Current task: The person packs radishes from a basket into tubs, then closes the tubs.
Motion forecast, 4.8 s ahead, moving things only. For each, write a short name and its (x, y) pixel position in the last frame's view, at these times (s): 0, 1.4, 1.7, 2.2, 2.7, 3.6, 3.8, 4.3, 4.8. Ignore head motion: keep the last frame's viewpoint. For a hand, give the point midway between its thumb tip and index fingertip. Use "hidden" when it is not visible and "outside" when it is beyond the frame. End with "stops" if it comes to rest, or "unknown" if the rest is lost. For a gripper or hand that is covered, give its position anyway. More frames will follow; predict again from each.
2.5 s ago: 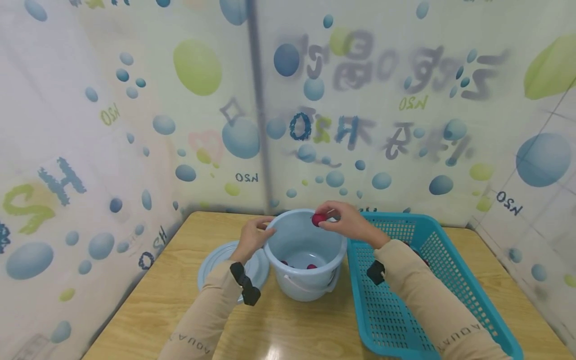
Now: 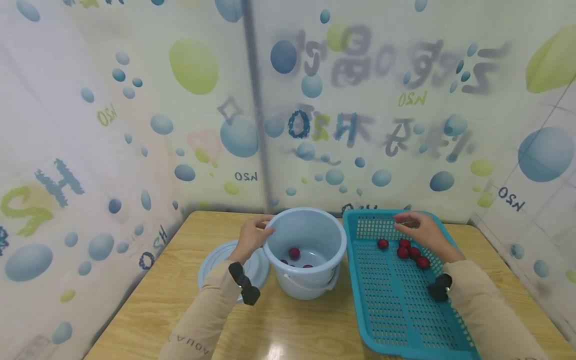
red radish: (402, 253) (402, 253) (401, 255) (401, 258) (399, 259) (402, 242) (400, 238) (393, 225) (368, 212)
right hand: (390, 222) (398, 250) (399, 251) (397, 254) (394, 257) (395, 242) (393, 237) (387, 223) (361, 211)

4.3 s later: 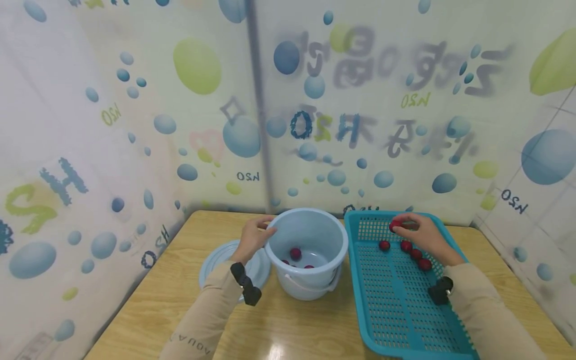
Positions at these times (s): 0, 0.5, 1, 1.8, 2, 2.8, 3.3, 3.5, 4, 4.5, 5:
red radish: (395, 226) (370, 214) (343, 212) (321, 218) (321, 218) (301, 262) stops
right hand: (388, 224) (363, 212) (337, 211) (314, 218) (312, 218) (316, 218) (334, 209) (351, 207) (390, 222) (406, 240) (413, 254)

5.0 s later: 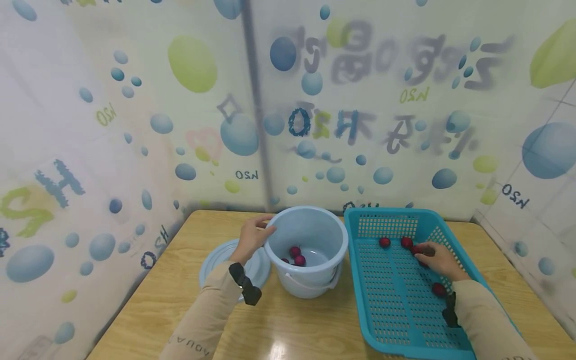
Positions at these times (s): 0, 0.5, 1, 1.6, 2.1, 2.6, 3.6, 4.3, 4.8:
red radish: (424, 263) hidden hidden (419, 265) (415, 264) (413, 261) (396, 227) (369, 214) (348, 209)
right hand: (413, 251) (413, 254) (411, 255) (414, 255) (408, 260) (406, 259) (389, 226) (361, 212) (340, 207)

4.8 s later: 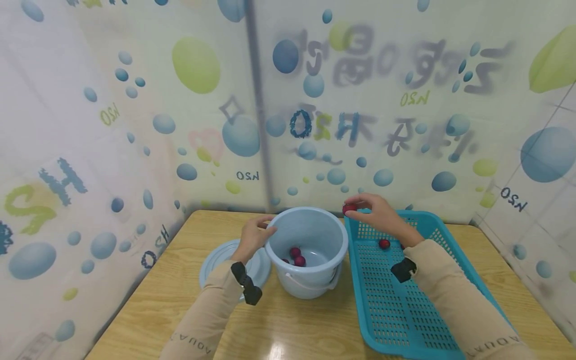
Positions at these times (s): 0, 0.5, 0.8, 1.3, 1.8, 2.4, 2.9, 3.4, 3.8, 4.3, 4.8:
red radish: (349, 209) (330, 215) (325, 216) (319, 218) (324, 261) stops
right hand: (341, 208) (321, 216) (316, 217) (311, 217) (316, 217) (358, 207) (394, 227) (406, 256) (413, 268) stops

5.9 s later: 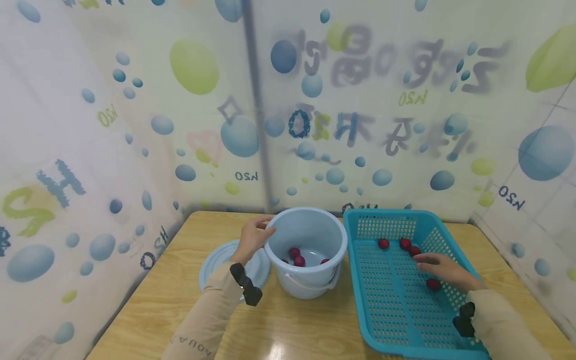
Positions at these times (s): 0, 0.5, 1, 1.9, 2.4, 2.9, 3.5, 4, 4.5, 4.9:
red radish: (433, 284) (432, 284) (424, 276) (418, 283) (411, 276) (408, 269) (405, 245) (388, 228) (371, 216) (353, 210)
right hand: (412, 263) (415, 275) (408, 262) (411, 280) (407, 274) (404, 269) (398, 245) (383, 226) (365, 212) (348, 208)

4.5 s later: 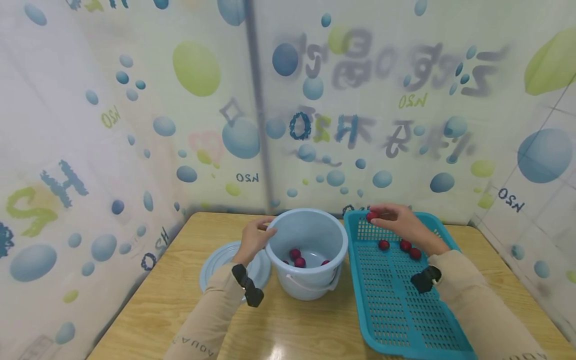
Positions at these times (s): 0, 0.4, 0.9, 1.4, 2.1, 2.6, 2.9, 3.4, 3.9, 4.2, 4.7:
red radish: (372, 217) (354, 211) (334, 209) (322, 215) hidden hidden hidden hidden hidden hidden hidden
right hand: (366, 214) (348, 209) (327, 208) (315, 213) (318, 215) (349, 211) (366, 217) (380, 231) (382, 240) (383, 243) (378, 244)

